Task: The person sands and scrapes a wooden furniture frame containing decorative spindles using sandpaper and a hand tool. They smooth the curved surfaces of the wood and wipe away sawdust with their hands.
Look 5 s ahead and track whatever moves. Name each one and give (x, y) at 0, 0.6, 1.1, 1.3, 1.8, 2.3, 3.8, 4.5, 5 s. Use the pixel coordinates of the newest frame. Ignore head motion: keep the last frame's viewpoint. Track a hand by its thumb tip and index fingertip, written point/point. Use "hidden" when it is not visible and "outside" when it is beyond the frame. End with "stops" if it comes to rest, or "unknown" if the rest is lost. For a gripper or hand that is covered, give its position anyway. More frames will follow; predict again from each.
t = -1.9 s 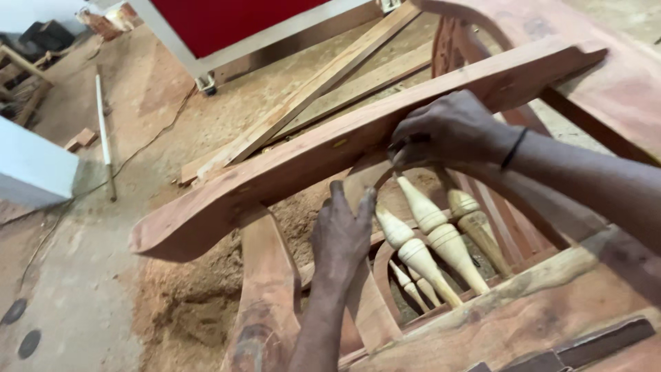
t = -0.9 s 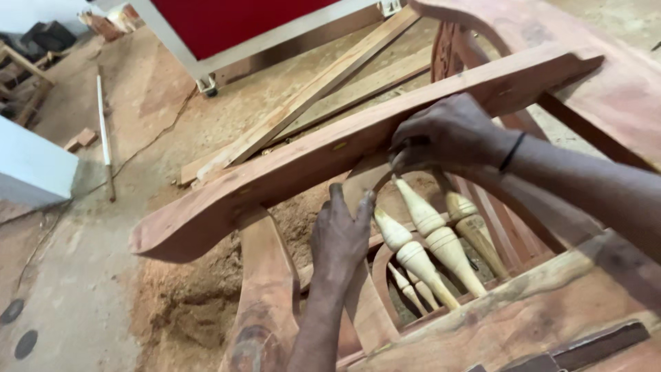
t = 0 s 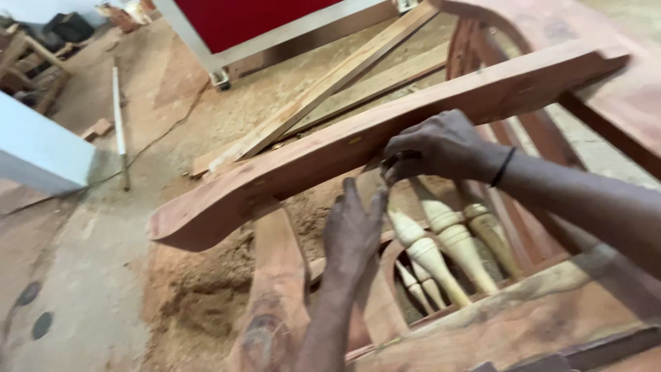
folded brown sandpaper: (396, 159) (411, 149) (405, 161) (413, 150) (404, 158) (419, 140) (406, 153) (407, 159) (497, 94)
right hand: (393, 179)/(390, 161) (398, 173)/(397, 152) (403, 178)/(400, 157) (403, 168)/(402, 148) (403, 174)/(401, 154) (402, 169)/(402, 149) (399, 170)/(403, 150) (398, 177)/(404, 155) (498, 90)/(499, 87)

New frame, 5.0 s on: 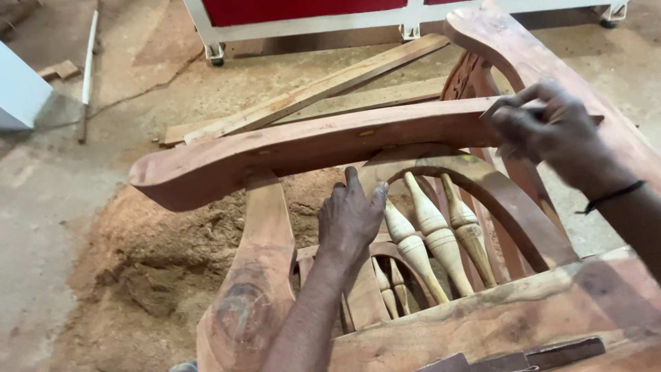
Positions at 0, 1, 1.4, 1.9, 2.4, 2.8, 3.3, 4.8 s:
folded brown sandpaper: (498, 120) (423, 164) (435, 159) (409, 160) (430, 150) (408, 158) (447, 137) (515, 165)
left hand: (385, 186)/(350, 170) (381, 189)/(349, 172) (383, 187)/(351, 171) (383, 190)/(355, 176) (382, 185)/(347, 168) (390, 183)/(356, 168) (391, 185)/(354, 169) (487, 295)/(470, 232)
right hand: (501, 115)/(500, 114) (412, 177)/(417, 161) (422, 172)/(424, 156) (399, 176)/(407, 158) (406, 171)/(412, 151) (392, 175)/(400, 155) (430, 146)/(444, 134) (511, 168)/(519, 139)

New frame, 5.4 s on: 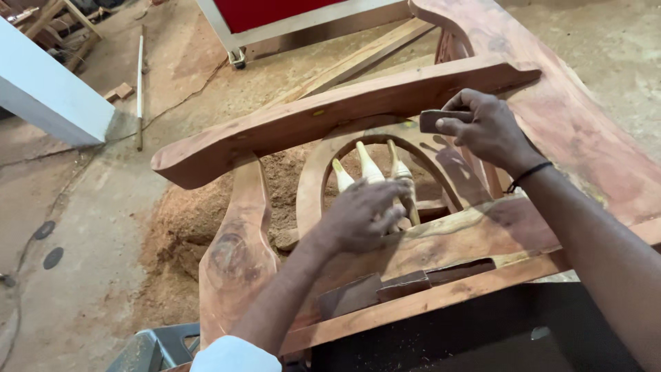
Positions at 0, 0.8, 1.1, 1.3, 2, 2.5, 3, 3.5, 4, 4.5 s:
folded brown sandpaper: (442, 121) (422, 165) (414, 182) (395, 164) (403, 158) (413, 173) (512, 159) (544, 166) outside outside
left hand: (400, 210)/(404, 189) (364, 189)/(356, 162) (363, 193)/(359, 168) (371, 195)/(366, 172) (374, 187)/(369, 164) (368, 185)/(366, 166) (365, 180)/(366, 155) (449, 220)/(448, 187) (521, 194)/(523, 161) (534, 182)/(534, 165)
right hand: (440, 121)/(445, 115) (386, 189)/(382, 169) (410, 187)/(407, 169) (405, 179)/(398, 156) (406, 170)/(402, 149) (413, 175)/(408, 165) (524, 163)/(508, 156) (561, 166)/(542, 155) outside outside

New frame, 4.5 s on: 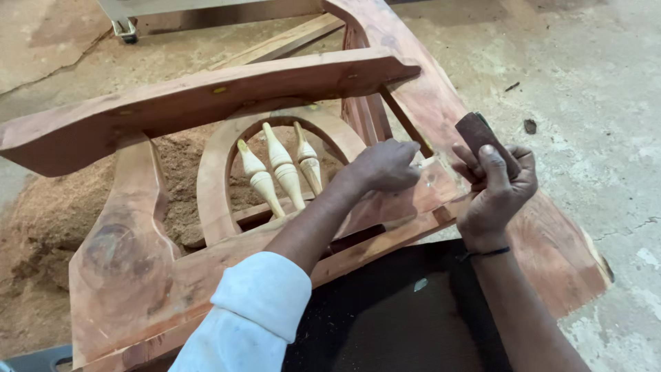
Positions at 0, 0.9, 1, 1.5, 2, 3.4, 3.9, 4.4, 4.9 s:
folded brown sandpaper: (483, 142) (428, 142) (422, 131) (403, 92) (395, 99) (391, 101) (391, 103) (391, 102) (395, 116)
left hand: (409, 169)/(411, 156) (322, 159)/(321, 130) (314, 162)/(308, 128) (317, 168)/(305, 128) (320, 166)/(309, 129) (308, 163)/(306, 130) (304, 163)/(301, 130) (309, 164)/(301, 136) (311, 168)/(304, 139)
right hand: (491, 148)/(500, 151) (433, 140)/(437, 127) (421, 129)/(427, 118) (406, 94)/(413, 97) (393, 98)/(402, 95) (387, 103)/(407, 97) (409, 134)/(411, 126) (409, 133)/(415, 124) (399, 103)/(400, 102)

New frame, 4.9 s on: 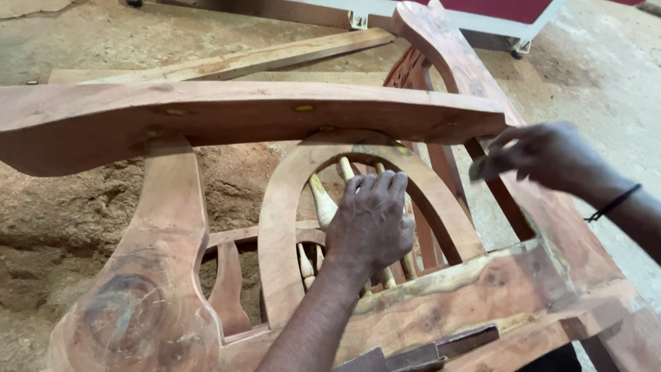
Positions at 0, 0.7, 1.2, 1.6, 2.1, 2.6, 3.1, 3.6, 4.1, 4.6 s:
folded brown sandpaper: (485, 167) (505, 179) (507, 164) (498, 160) (485, 144) (482, 145) (481, 147) (500, 188) (504, 187) (518, 193)
right hand: (497, 155)/(493, 152) (504, 170)/(504, 160) (513, 160)/(506, 154) (498, 181)/(498, 160) (497, 178)/(478, 145) (504, 190)/(484, 147) (489, 178)/(483, 148) (525, 224)/(501, 182) (521, 206)/(501, 176) (522, 215)/(513, 188)

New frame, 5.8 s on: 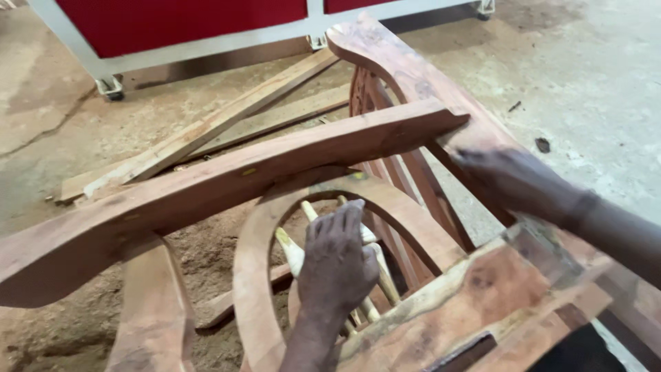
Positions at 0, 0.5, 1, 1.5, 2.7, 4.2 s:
folded brown sandpaper: (459, 158) (458, 164) (475, 188) (478, 183) (449, 155) (470, 170)
right hand: (468, 175)/(447, 158) (484, 192)/(458, 165) (499, 210)/(469, 183) (508, 205)/(476, 179) (472, 183)/(448, 155) (503, 200)/(471, 167)

